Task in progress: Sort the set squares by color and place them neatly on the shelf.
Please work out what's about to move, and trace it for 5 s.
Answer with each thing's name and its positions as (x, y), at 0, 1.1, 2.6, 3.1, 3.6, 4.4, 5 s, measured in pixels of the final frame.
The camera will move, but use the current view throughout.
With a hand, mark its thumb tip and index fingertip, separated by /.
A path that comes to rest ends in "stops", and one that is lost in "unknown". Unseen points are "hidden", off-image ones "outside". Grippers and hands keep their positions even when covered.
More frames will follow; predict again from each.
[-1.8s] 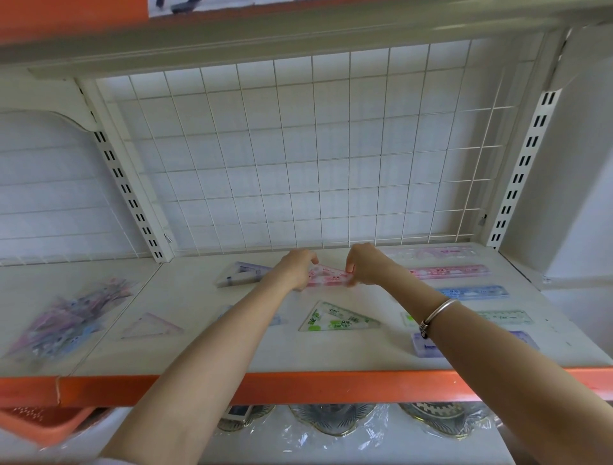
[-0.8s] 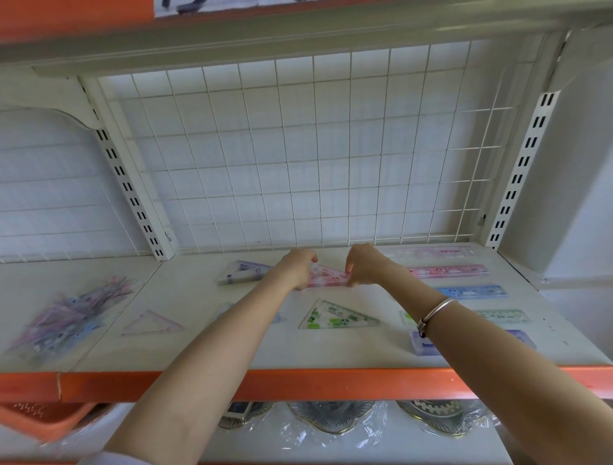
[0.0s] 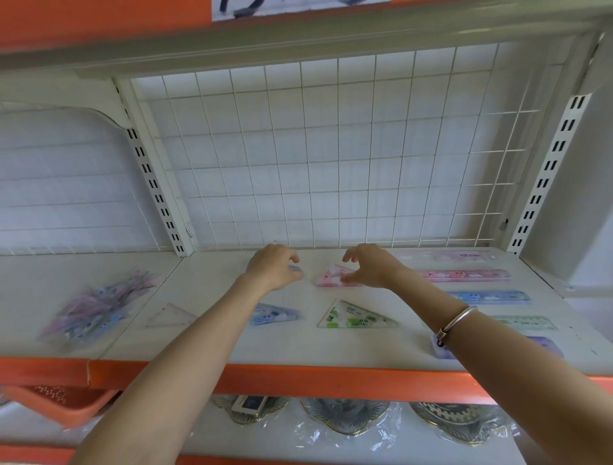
purple set square stack: hidden (258, 269) (257, 267) (256, 266) (252, 261) stops
left hand: (302, 269)/(296, 257) (256, 276)/(248, 270) (245, 272)/(253, 258) (244, 275)/(256, 247) (242, 265)/(255, 244) (245, 276)/(252, 237) (241, 268)/(250, 235)
right hand: (340, 276)/(343, 256) (269, 276)/(283, 268) (273, 274)/(268, 269) (271, 274)/(267, 257) (270, 280)/(266, 246) (280, 261)/(278, 260) (280, 266)/(280, 267)

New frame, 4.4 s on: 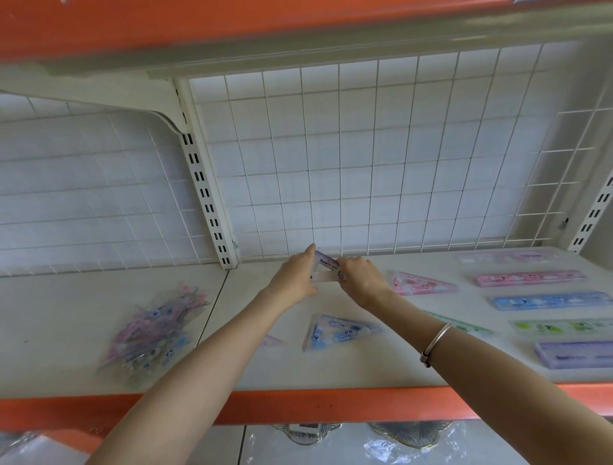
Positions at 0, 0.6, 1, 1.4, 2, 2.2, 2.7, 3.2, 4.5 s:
purple set square stack: (326, 267) (328, 271) (331, 274) (330, 281) (332, 284) (332, 284) (340, 286) stops
left hand: (313, 288)/(313, 246) (306, 280)/(311, 244) (321, 275)/(305, 258) (305, 270)/(297, 270) (307, 271)/(298, 265) (306, 271)/(297, 266) (298, 278)/(296, 266) (330, 333)/(326, 298) (331, 322)/(334, 317)
right hand: (347, 270)/(342, 270) (347, 275)/(345, 277) (347, 285)/(350, 276) (350, 288)/(356, 279) (347, 296)/(354, 285) (346, 295)/(351, 282) (345, 291)/(341, 267) (341, 324)/(340, 303) (360, 321)/(358, 327)

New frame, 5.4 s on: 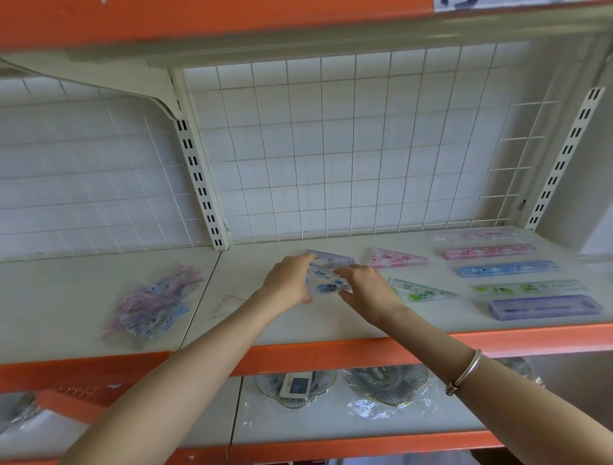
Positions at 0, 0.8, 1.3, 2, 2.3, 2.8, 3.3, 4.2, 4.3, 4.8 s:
blue set square stack: (327, 281) (328, 294) (328, 296) (325, 301) stops
left hand: (311, 301)/(315, 255) (303, 308)/(315, 288) (323, 308)/(321, 270) (293, 274)/(289, 264) (294, 271)/(290, 261) (296, 265)/(292, 250) (298, 270)/(294, 244) stops
right hand: (345, 288)/(335, 271) (345, 299)/(335, 288) (345, 301)/(340, 287) (346, 303)/(340, 290) (346, 304)/(339, 291) (356, 268)/(348, 258) (356, 261)/(351, 252) (352, 262)/(352, 259) stops

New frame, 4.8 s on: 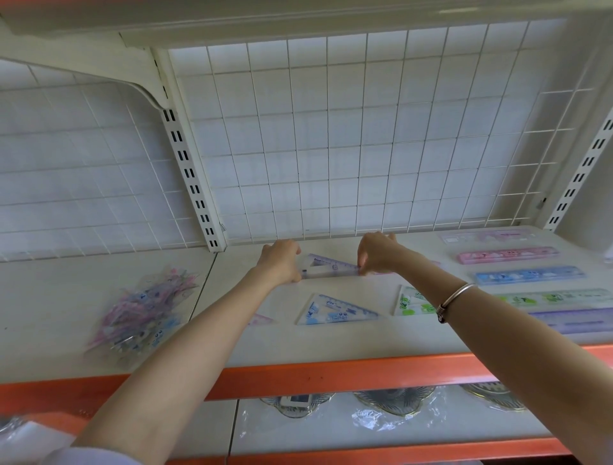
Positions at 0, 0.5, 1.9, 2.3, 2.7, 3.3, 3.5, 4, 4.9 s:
left hand: (296, 275)/(296, 246) (297, 277)/(298, 243) (243, 276)/(245, 268) (249, 277)/(252, 268) (247, 276)/(251, 267) (238, 274)/(241, 268) (232, 279)/(235, 272) (230, 287)/(235, 278) (223, 285)/(229, 275)
right hand: (358, 269)/(359, 266) (356, 272)/(358, 268) (292, 277)/(282, 261) (301, 282)/(292, 272) (300, 280)/(294, 271) (262, 287)/(258, 275) (247, 301)/(241, 296) (244, 311)/(235, 314) (243, 312)/(234, 314)

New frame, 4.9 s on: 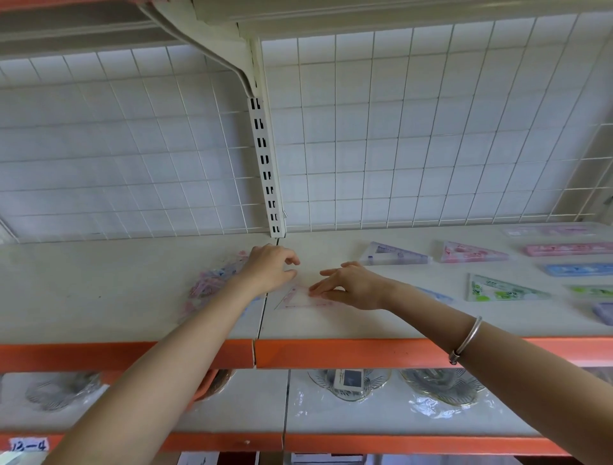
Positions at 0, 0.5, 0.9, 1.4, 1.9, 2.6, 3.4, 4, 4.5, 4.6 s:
bunch of mixed-color set squares: (213, 285) (213, 285) (230, 297) (211, 290) (155, 279) (163, 274) (56, 273) (10, 273) outside outside
left hand: (295, 266)/(299, 257) (264, 261)/(264, 253) (255, 277)/(241, 251) (245, 308)/(237, 262) (209, 300)/(215, 256) (209, 293)/(213, 247) (128, 291)/(143, 250) (97, 281)/(106, 253) (105, 258)/(105, 245) (112, 252)/(110, 241)
right hand: (320, 291)/(308, 293) (310, 266)/(306, 260) (295, 262)/(291, 255) (246, 278)/(253, 259) (220, 272)/(232, 252) (231, 266)/(237, 262) (145, 268)/(164, 262) (115, 274)/(124, 265) (111, 260)/(119, 260) (110, 253)/(119, 258)

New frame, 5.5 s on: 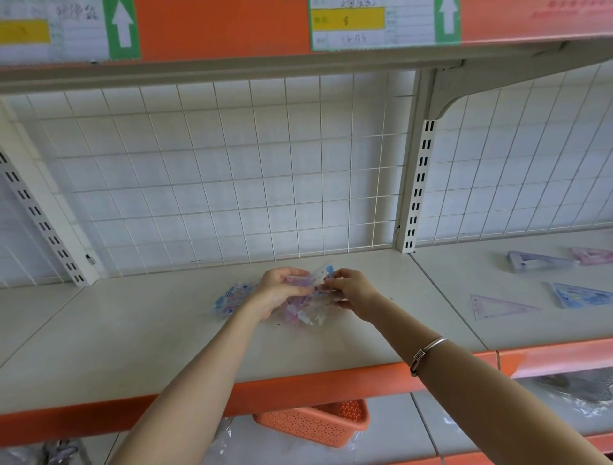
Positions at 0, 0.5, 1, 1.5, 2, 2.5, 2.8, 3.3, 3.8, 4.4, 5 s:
bunch of mixed-color set squares: (302, 298) (285, 296) (306, 287) (313, 283) (313, 280) (320, 278) (327, 279) (331, 279) (332, 277) (331, 280) (329, 282)
single clear blue set square: (324, 275) (346, 266) (366, 277) (365, 282) (361, 282) (398, 279) (398, 279) (398, 279) hidden hidden hidden
left hand: (311, 296)/(310, 276) (292, 290)/(286, 271) (308, 278)/(301, 261) (314, 271)/(303, 256) (310, 274)/(297, 259) (319, 277)/(306, 256) (333, 279)/(316, 256) (332, 286)/(318, 256) (335, 287)/(324, 255) (334, 288)/(324, 262) (330, 282)/(323, 256)
right hand: (324, 282)/(327, 281) (351, 266)/(345, 250) (377, 267)/(358, 270) (369, 284)/(363, 279) (369, 283)/(357, 282) (341, 273)/(345, 262) (345, 279)/(346, 269) (348, 277)/(354, 266) (355, 269)/(358, 272) (370, 268)/(364, 269) (366, 273)/(367, 265)

